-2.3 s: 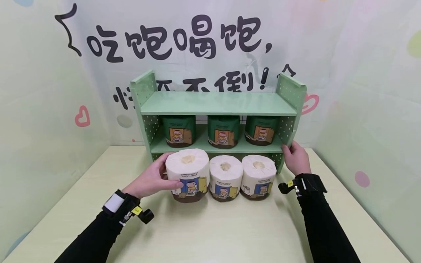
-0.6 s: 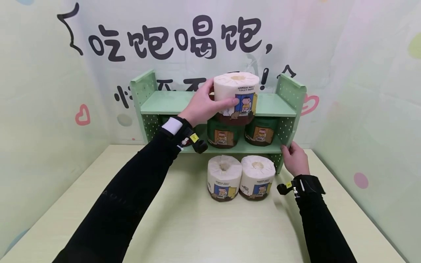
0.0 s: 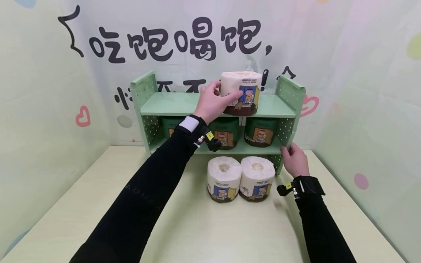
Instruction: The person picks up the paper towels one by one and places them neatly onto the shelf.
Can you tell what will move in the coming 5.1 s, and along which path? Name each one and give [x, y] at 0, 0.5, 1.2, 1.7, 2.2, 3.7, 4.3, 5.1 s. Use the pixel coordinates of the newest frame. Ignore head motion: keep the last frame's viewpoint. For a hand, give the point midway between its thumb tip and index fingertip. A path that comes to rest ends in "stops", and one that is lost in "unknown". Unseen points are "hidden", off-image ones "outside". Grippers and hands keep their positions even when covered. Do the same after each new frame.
white wrapped paper roll: [241, 94] [249, 91] [260, 89] stops
left hand: [227, 89] [230, 86] [245, 87] [244, 85] [230, 98] [206, 169] [211, 170] [212, 172]

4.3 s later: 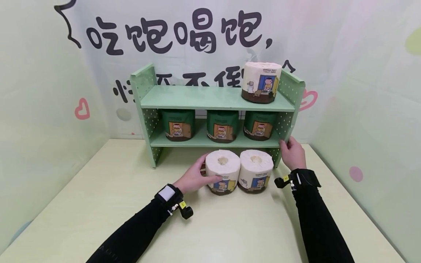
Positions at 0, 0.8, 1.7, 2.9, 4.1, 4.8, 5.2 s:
white wrapped paper roll: [222, 172] [220, 174] [221, 175] [223, 165] [223, 107] [218, 92] [219, 87]
left hand: [211, 164] [212, 166] [212, 166] [211, 153] [209, 90] [207, 78] [205, 76]

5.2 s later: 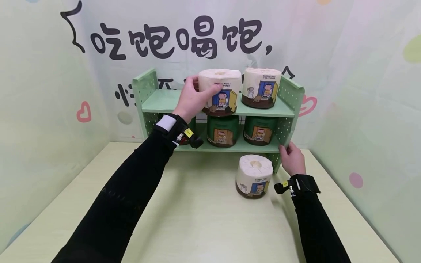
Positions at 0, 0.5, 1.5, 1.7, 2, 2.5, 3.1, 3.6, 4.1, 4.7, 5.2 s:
left hand: [206, 81] [206, 79] [195, 73] [196, 79] [198, 92] [212, 127] [229, 154] [236, 163] [240, 167] stops

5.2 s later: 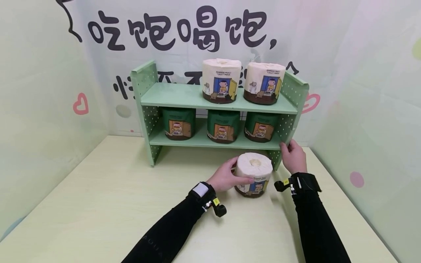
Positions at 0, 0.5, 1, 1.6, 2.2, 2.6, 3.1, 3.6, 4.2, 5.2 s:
white wrapped paper roll: [253, 175] [251, 177] [251, 180] [248, 177] [231, 158] [212, 133] [189, 105] [176, 89] [176, 81] [178, 79]
left hand: [242, 167] [239, 169] [239, 172] [236, 166] [219, 145] [199, 119] [175, 91] [160, 76] [159, 72] [162, 70]

